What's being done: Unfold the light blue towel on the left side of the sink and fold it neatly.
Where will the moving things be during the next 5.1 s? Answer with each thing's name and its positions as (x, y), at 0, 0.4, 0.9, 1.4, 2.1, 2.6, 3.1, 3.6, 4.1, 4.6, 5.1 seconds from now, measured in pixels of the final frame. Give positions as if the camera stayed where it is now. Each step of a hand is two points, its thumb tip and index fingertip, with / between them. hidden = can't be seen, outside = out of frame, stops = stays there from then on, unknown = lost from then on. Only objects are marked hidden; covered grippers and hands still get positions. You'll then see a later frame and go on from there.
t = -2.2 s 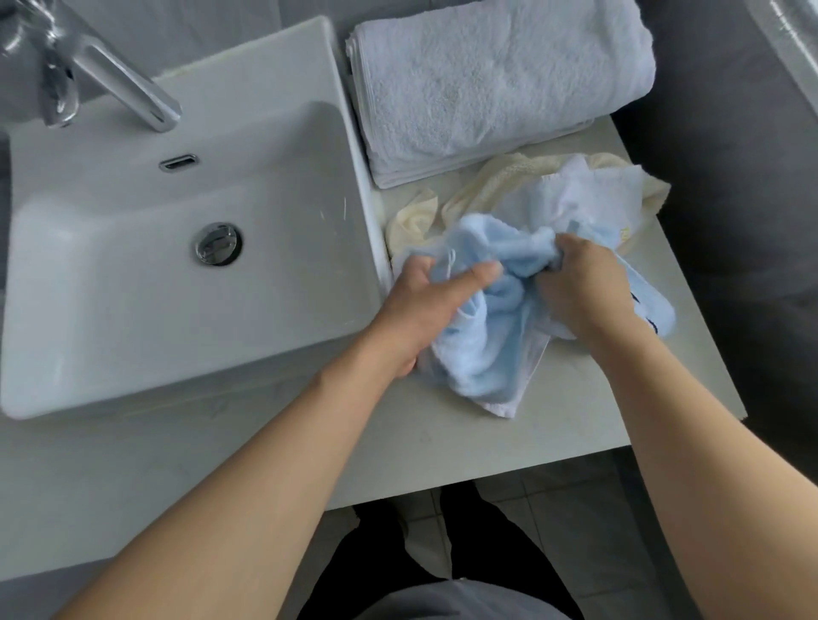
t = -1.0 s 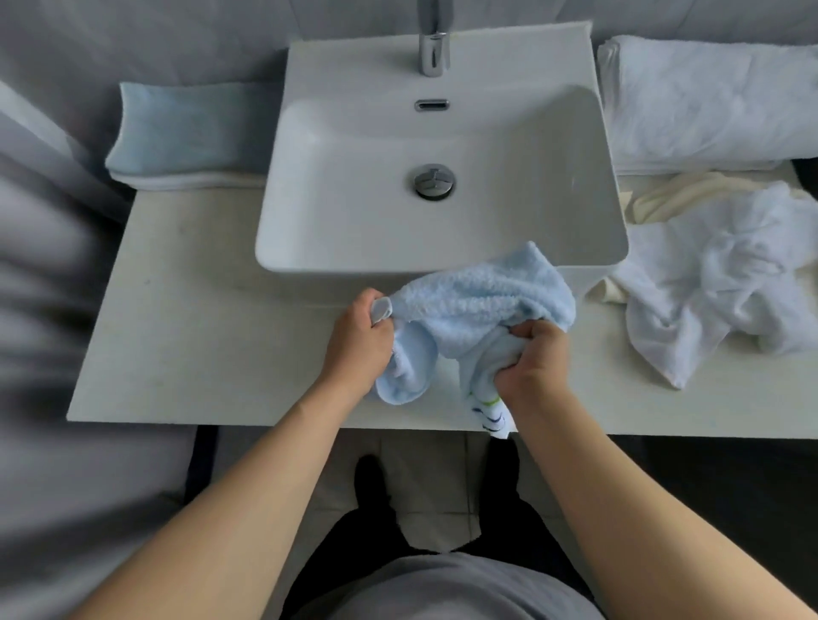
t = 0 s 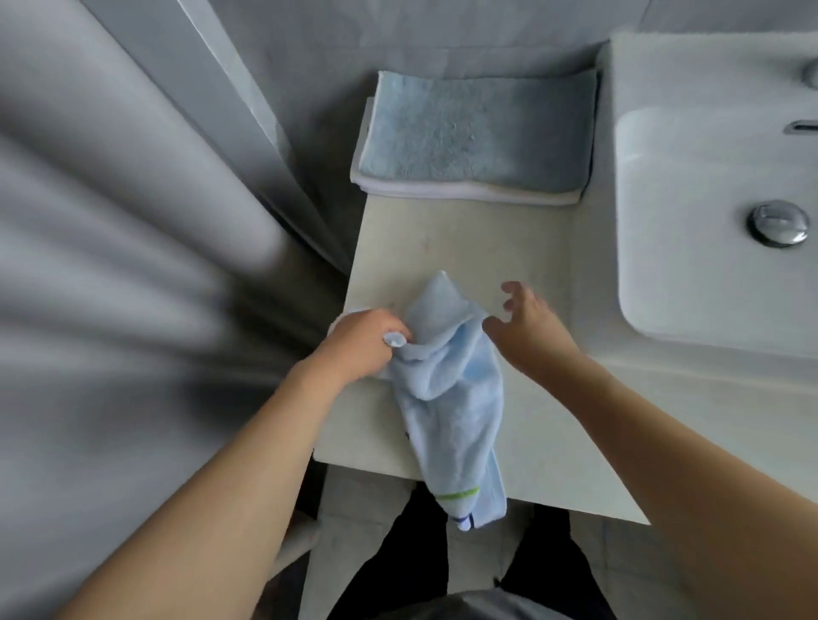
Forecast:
light blue striped towel: (450, 390) (442, 392) (446, 402) (444, 357) (467, 230) (463, 225) (462, 229) (464, 236) (461, 249) (467, 262) (469, 264)
left hand: (388, 348)/(391, 354) (372, 333)/(345, 333) (365, 380)/(383, 325) (333, 268)/(329, 252) (388, 51)/(384, 61) (403, 79)/(394, 87) (433, 109)/(439, 86) (452, 135)/(444, 95) (447, 134)/(439, 99) (447, 256)/(440, 218) (447, 248)/(440, 211)
right hand: (488, 317)/(505, 285) (442, 323)/(413, 297) (473, 370)/(456, 298) (523, 240)/(513, 254) (601, 40)/(604, 23) (490, 106)/(501, 83) (492, 116)/(497, 95) (510, 125)/(533, 96) (515, 146)/(540, 107) (518, 148)/(542, 109) (505, 296)/(526, 266)

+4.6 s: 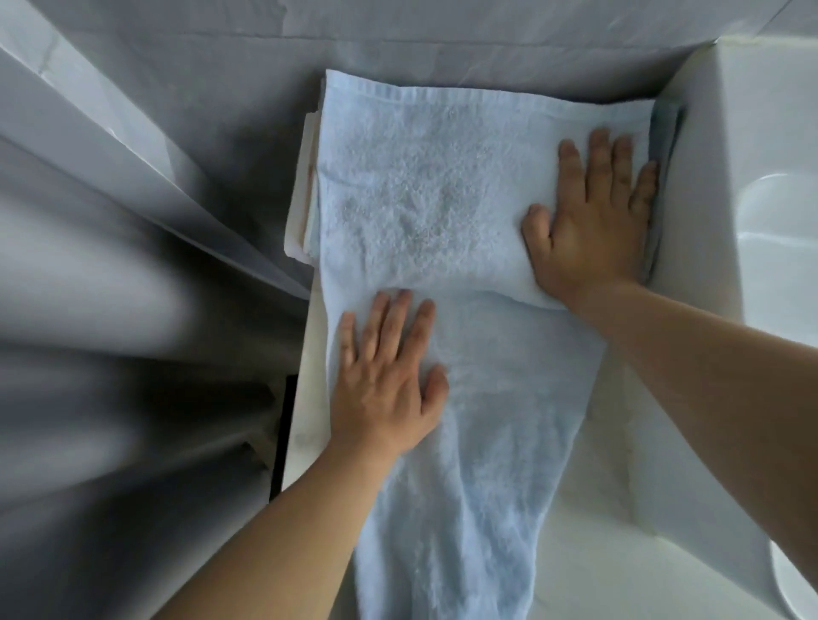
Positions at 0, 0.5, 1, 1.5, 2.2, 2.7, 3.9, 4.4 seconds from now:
light blue striped towel: (467, 377) (472, 385) (468, 369) (456, 384) (452, 393) (454, 392) (425, 430) (437, 460)
left hand: (436, 367)/(423, 305) (437, 362)/(423, 297) (428, 341)/(420, 288) (413, 472)/(398, 400) (408, 462)/(400, 395) (423, 476)/(403, 398) (365, 518)/(365, 506) (377, 524)/(377, 488)
right hand: (540, 205)/(575, 142) (529, 443)/(556, 390) (529, 428)/(578, 371) (542, 425)/(590, 372) (525, 470)/(509, 429) (523, 510)/(532, 464) (458, 580)/(440, 552) outside

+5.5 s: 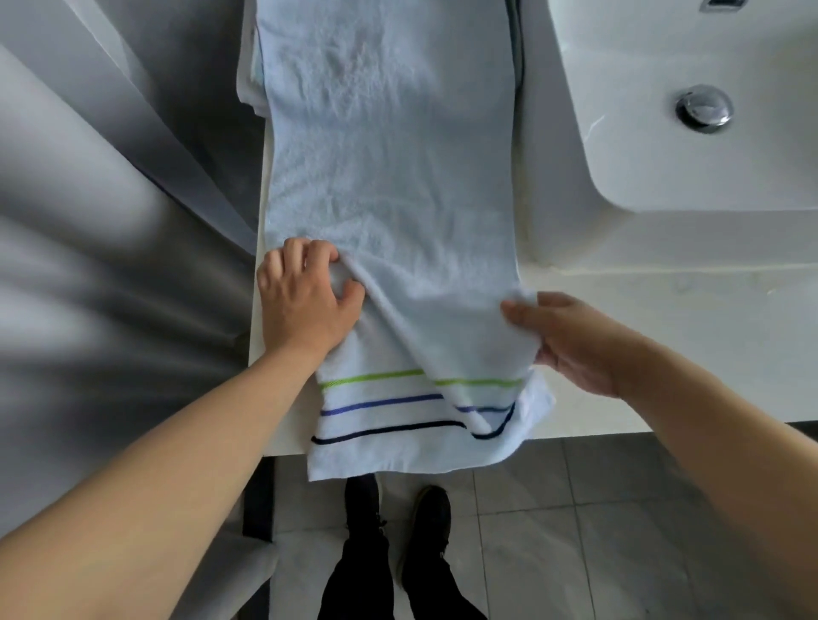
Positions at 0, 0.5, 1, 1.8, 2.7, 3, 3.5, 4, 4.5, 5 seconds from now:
light blue striped towel: (399, 205) (395, 207) (399, 217) (396, 207) (395, 199) (398, 188) (397, 190) (398, 197) (398, 206) (402, 211)
left hand: (349, 281)/(331, 263) (348, 277)/(332, 263) (329, 321)/(342, 334) (360, 280)/(339, 233) (385, 87)/(374, 46) (387, 91)/(377, 46) (364, 223)/(354, 179) (358, 218)/(349, 174) (284, 375)/(248, 378) (302, 452)/(300, 465)
right hand: (499, 308)/(483, 314) (440, 276)/(439, 248) (421, 275)/(432, 222) (434, 227)/(444, 190) (422, 166)/(435, 126) (423, 169)/(436, 127) (423, 172)/(435, 132) (428, 297)/(428, 255) (517, 385)/(565, 376) (533, 383)/(535, 405)

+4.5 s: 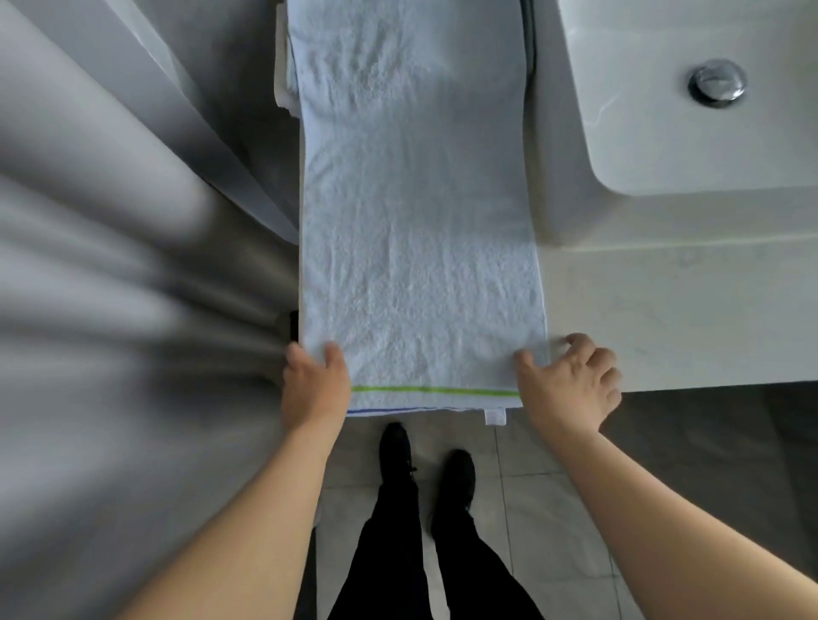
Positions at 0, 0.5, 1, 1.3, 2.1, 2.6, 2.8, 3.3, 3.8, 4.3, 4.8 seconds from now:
light blue striped towel: (419, 198) (424, 204) (437, 211) (428, 172) (397, 91) (411, 82) (413, 78) (403, 62) (407, 83) (405, 65) (411, 87)
left hand: (328, 346)/(298, 349) (346, 408)/(343, 419) (313, 361)/(332, 357) (302, 267)/(311, 230) outside/(273, 0) outside outside outside (363, 32)/outside (390, 124)/(388, 73) (396, 163)/(390, 117)
right hand: (526, 352)/(570, 344) (539, 349)/(542, 369) (549, 366)/(543, 368) (566, 259)/(560, 240) outside outside outside outside (431, 22)/outside (439, 103)/(444, 65) (441, 147)/(443, 116)

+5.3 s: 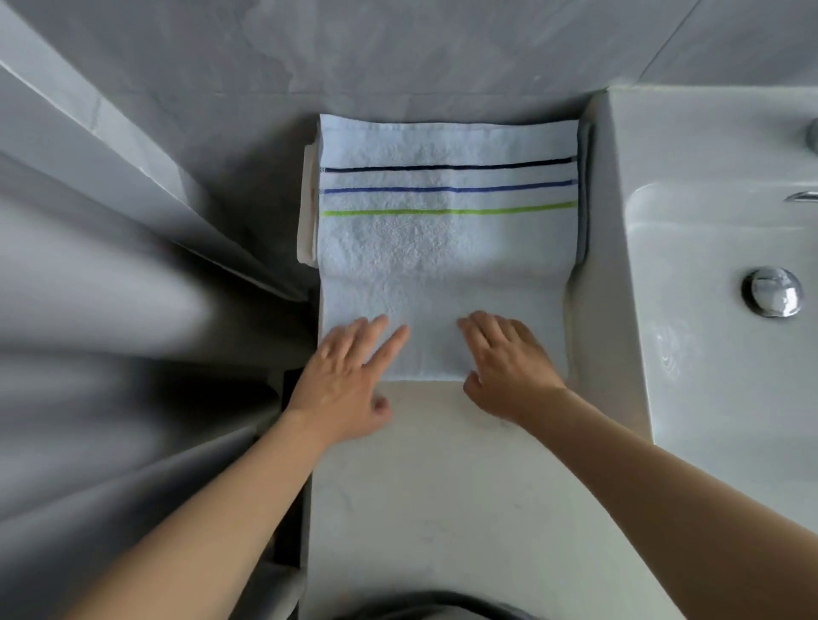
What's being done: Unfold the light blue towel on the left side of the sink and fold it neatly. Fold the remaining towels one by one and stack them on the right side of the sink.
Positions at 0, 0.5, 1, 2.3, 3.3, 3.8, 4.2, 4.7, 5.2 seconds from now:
light blue striped towel: (445, 256) (448, 241) (455, 204) (455, 198) stops
left hand: (381, 399)/(391, 324) (341, 329)/(334, 342) (305, 140)/(311, 151) (427, 186)/(424, 138) (403, 246)/(392, 210) (590, 312)/(569, 270) outside outside outside
right hand: (474, 369)/(467, 315) (530, 344)/(520, 328) (610, 148)/(608, 133) (487, 184)/(497, 142) (513, 267)/(515, 216) (679, 339)/(693, 284) outside outside outside

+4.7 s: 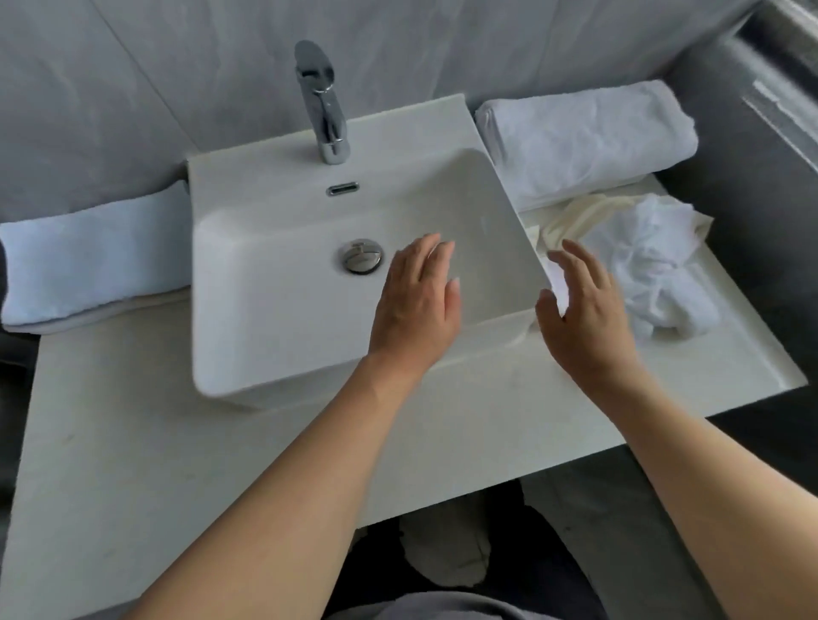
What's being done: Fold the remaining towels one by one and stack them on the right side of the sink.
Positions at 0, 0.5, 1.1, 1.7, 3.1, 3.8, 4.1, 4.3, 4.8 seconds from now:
white towel with yellow emblem: (645, 262) (631, 271) (644, 259) (601, 361) (8, 493) (70, 438) (11, 454) outside (75, 401)
left hand: (448, 280)/(442, 250) (617, 345)/(587, 309) (597, 226)/(627, 243) (548, 396)/(548, 398) outside outside outside outside outside
right hand: (548, 292)/(551, 254) (669, 316)/(684, 287) (715, 269)/(716, 238) (629, 299)/(636, 315) outside/(10, 412) (61, 344)/(58, 353) (26, 383)/(46, 319) (6, 356)/(55, 328) (120, 267)/(112, 282)

